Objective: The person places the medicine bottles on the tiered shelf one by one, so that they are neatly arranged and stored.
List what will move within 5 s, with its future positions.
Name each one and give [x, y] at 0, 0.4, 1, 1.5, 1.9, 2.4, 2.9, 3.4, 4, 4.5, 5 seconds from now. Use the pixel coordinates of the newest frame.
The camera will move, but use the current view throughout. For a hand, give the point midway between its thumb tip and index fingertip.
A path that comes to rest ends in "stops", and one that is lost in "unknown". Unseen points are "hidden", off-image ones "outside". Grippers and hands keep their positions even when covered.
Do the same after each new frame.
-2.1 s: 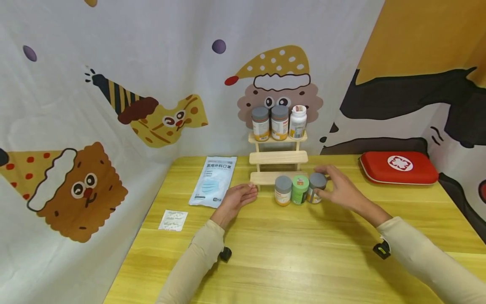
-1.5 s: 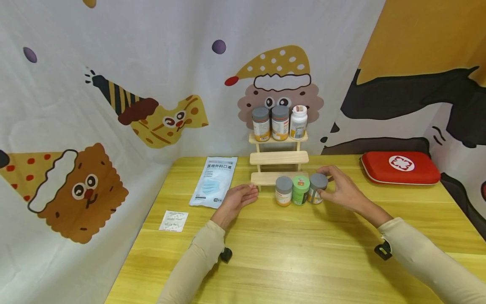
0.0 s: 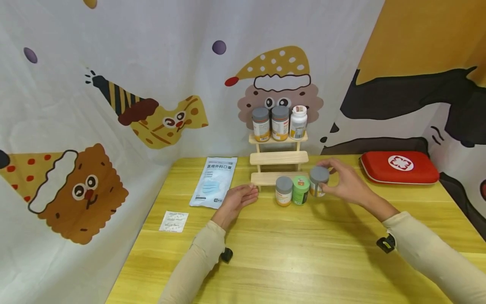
gray-capped bottle with white label: [318, 182] [318, 175] [312, 161] [300, 153] [284, 151] [271, 148] [265, 149] [263, 147] stops
right hand: [321, 175] [320, 170] [315, 158] [304, 150] [287, 147] [274, 145] [266, 145] [265, 140] stops

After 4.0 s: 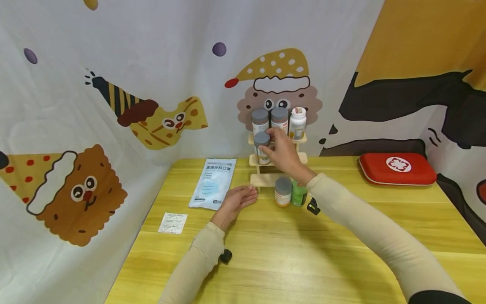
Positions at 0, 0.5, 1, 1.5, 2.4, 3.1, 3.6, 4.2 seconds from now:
right hand: [264, 139] [263, 139] [262, 140] [268, 149] [292, 175] [298, 183] stops

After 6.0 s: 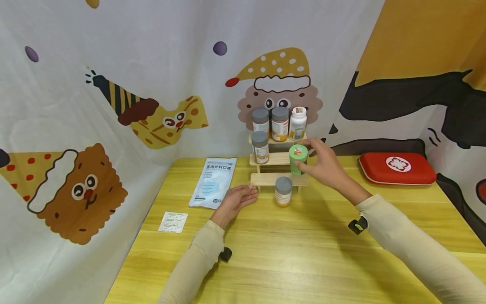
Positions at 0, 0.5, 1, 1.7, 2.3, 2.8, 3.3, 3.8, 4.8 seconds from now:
green bottle: [298, 160] [290, 151] [283, 149] [282, 147] stops
right hand: [299, 153] [293, 146] [284, 144] [285, 140] [284, 139] [285, 144] [287, 155] [285, 170] [284, 186]

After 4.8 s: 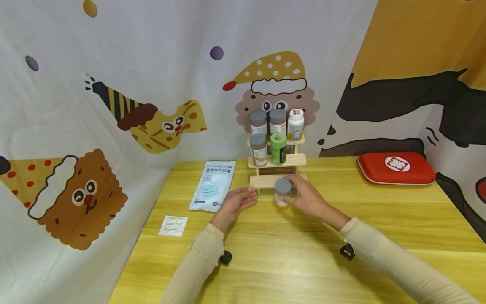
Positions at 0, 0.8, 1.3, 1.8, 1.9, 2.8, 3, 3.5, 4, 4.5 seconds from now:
gray-capped bottle with white and orange label: [283, 193] [283, 194] [285, 190] [292, 173] [294, 171] [299, 152] [299, 151] [298, 149] stops
right hand: [283, 188] [282, 189] [283, 188] [292, 172] [294, 168] [300, 149] [301, 148] [300, 144] stops

